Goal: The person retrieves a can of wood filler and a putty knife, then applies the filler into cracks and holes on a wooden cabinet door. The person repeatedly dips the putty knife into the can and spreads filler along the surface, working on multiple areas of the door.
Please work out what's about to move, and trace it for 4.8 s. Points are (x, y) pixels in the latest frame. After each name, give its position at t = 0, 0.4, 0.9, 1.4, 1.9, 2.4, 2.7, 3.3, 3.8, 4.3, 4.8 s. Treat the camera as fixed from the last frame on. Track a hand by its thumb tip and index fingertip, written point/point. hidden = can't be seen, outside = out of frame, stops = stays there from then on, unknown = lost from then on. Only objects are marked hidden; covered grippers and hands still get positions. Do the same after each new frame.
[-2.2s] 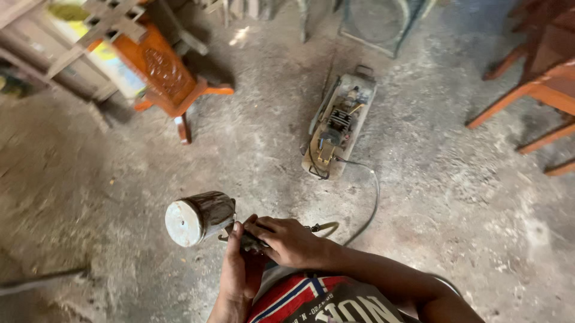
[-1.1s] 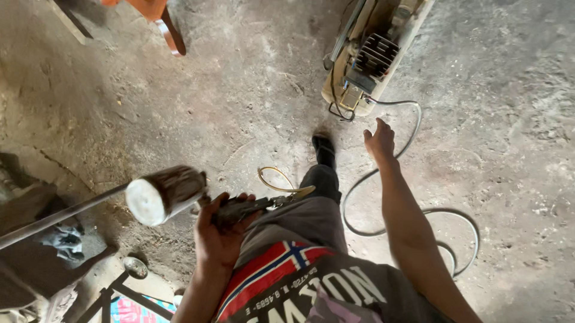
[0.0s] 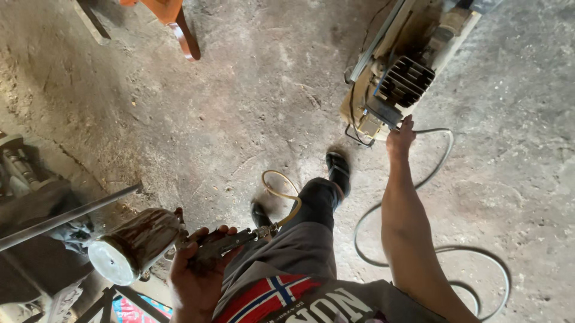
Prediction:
metal paint spray gun: (164, 239) (159, 252) (118, 277) outside (92, 276) (91, 239) (79, 248) (102, 225) (119, 167) (185, 80) (265, 26)
long air hose: (472, 249) (477, 248) (434, 284) outside (211, 276) (200, 192) (223, 139) hidden hidden hidden hidden
left hand: (193, 247)/(207, 233) (187, 260)/(201, 242) (151, 277)/(169, 264) outside/(131, 322) (113, 290)/(142, 272) (118, 229)/(133, 221) (104, 233)/(114, 223) (118, 212)/(124, 206) (128, 159)/(136, 157) (189, 93)/(199, 92) (256, 114)/(248, 115)
right hand: (397, 127)/(413, 107) (384, 112)/(383, 105) (295, 187)/(292, 172) outside (206, 283)/(197, 268) (205, 191)/(196, 186) (200, 131)/(211, 124) (205, 93)/(215, 96) (142, 135)/(125, 124) (205, 108)/(201, 101) (271, 37)/(276, 31)

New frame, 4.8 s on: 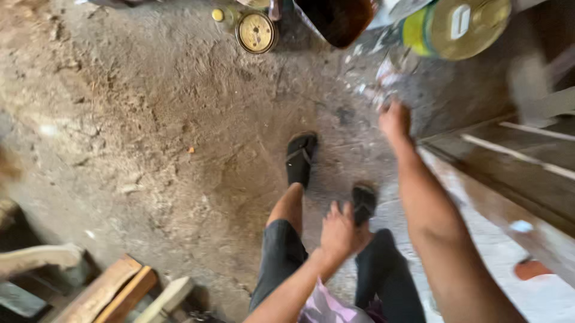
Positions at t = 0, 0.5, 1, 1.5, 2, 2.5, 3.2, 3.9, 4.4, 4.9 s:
metal paint spray gun: (385, 85) (398, 82) hidden hidden hidden hidden hidden hidden hidden hidden
left hand: (366, 226)/(347, 206) (352, 222)/(346, 204) (269, 224)/(278, 222) (236, 195)/(241, 198) (224, 194)/(226, 199) (221, 222)/(226, 208) (353, 266)/(361, 264) (490, 293)/(493, 284) (543, 271)/(548, 257) outside
right hand: (382, 103)/(389, 100) (396, 117)/(409, 108) (264, 278)/(267, 279) (169, 211)/(185, 216) (133, 227)/(146, 243) (185, 270)/(198, 277) outside (465, 319)/(470, 317) outside outside

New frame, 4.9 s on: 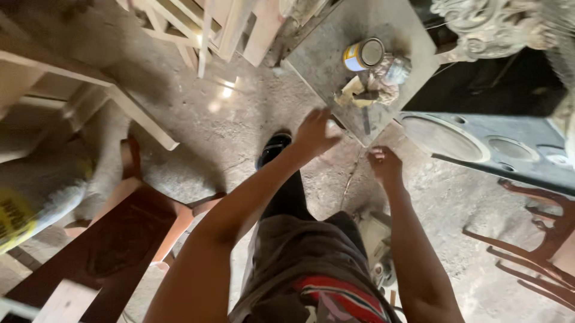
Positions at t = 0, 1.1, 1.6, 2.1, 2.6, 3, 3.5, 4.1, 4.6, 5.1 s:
yellow wood filler can: (361, 56) (439, 90) outside outside outside outside outside outside hidden hidden
round metal can lid: (372, 51) hidden outside outside outside outside outside outside hidden hidden
dark-handled putty knife: (366, 119) (439, 199) (365, 287) outside outside outside outside hidden hidden hidden
left hand: (341, 137)/(330, 104) (434, 129)/(476, 91) outside outside outside outside outside outside unknown
right hand: (370, 155)/(376, 149) (431, 215)/(438, 218) outside outside outside outside outside outside unknown

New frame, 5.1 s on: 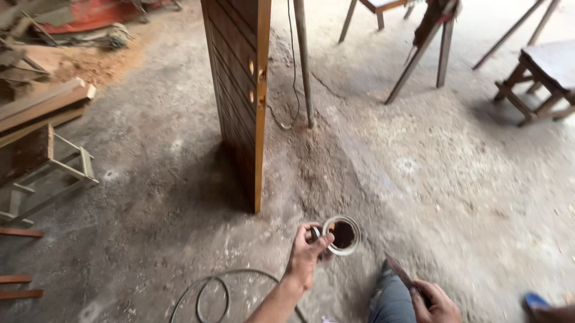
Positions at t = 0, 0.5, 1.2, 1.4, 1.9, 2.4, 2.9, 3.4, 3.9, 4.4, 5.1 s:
yellow wood filler can: (340, 236) (350, 155) (334, 99) (330, 81) (330, 83) (362, 45) (371, 26) (373, 26) (361, 30) (361, 20) (347, 32)
round metal can lid: (314, 235) (334, 163) (320, 109) (318, 92) (326, 96) (359, 57) (372, 38) (375, 38) (361, 44) (358, 33) (344, 45)
dark-handled putty knife: (402, 275) (394, 162) (361, 96) (358, 67) (358, 41) outside (389, 5) (381, 18) (387, 12) (373, 4) (364, 14)
left hand: (329, 236)/(318, 227) (342, 152)/(331, 159) (328, 99)/(318, 107) (326, 80)/(314, 90) (330, 83)/(317, 97) (371, 49)/(348, 56) (386, 26)/(355, 38) (390, 26)/(356, 38) (373, 32)/(348, 44) (374, 20)/(343, 32) (355, 34)/(329, 43)
right hand: (415, 291)/(417, 284) (397, 158)/(395, 154) (367, 91)/(365, 88) (368, 65)/(364, 61) (368, 37)/(362, 34) outside (399, 3)/outside (385, 20)/(381, 18) (396, 6)/(394, 3) (383, 2)/outside (373, 5)/(372, 6)

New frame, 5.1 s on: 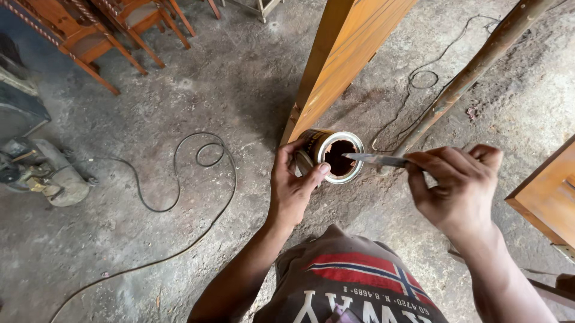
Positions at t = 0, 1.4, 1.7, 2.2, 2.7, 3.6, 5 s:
yellow wood filler can: (334, 155) (371, 140) (378, 137) (355, 146) (362, 150) (355, 144) (373, 166)
round metal can lid: (304, 163) (349, 161) (353, 155) (337, 170) (333, 158) (333, 167) (354, 186)
dark-handled putty knife: (386, 161) hidden (400, 144) (409, 135) (404, 137) (394, 140) (359, 101)
left hand: (324, 168)/(306, 144) (378, 162)/(344, 137) (380, 157)/(350, 132) (339, 150)/(326, 133) (353, 155)/(340, 137) (342, 145)/(328, 131) (381, 189)/(325, 148)
right hand: (412, 166)/(413, 165) (395, 143)/(393, 142) (416, 141)/(415, 138) (436, 132)/(433, 129) (387, 155)/(381, 138) (421, 134)/(420, 131) (366, 122)/(366, 124)

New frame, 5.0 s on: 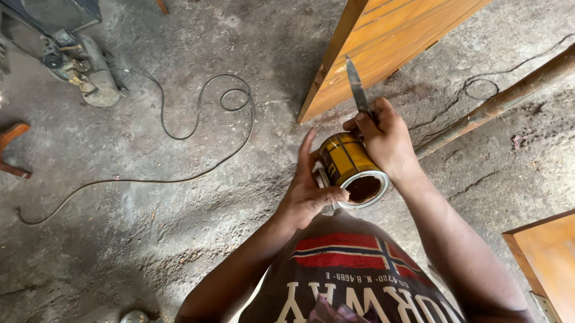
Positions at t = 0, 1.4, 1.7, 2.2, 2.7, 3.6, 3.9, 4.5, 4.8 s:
yellow wood filler can: (352, 169) (311, 148) (309, 139) (316, 144) (325, 144) (330, 146) (335, 146) (333, 129) (330, 130)
round metal can lid: (323, 184) (286, 168) (280, 156) (290, 160) (297, 160) (304, 158) (307, 156) (306, 145) (305, 150)
dark-handled putty knife: (359, 94) hidden (354, 162) (369, 174) (370, 160) (378, 157) (380, 156) (390, 150) (386, 158)
left hand: (344, 195)/(310, 136) (321, 172)/(279, 122) (307, 156)/(273, 116) (315, 156)/(282, 117) (323, 159)/(289, 116) (335, 161)/(295, 119) (327, 148)/(310, 120) (325, 129)/(306, 113) (322, 127)/(300, 111)
right hand: (361, 119)/(361, 121) (347, 197)/(331, 168) (390, 173)/(374, 167) (399, 188)/(388, 168) (406, 181)/(399, 164) (366, 168)/(360, 164) (412, 162)/(406, 156) (422, 157)/(407, 148) (420, 160)/(410, 153)

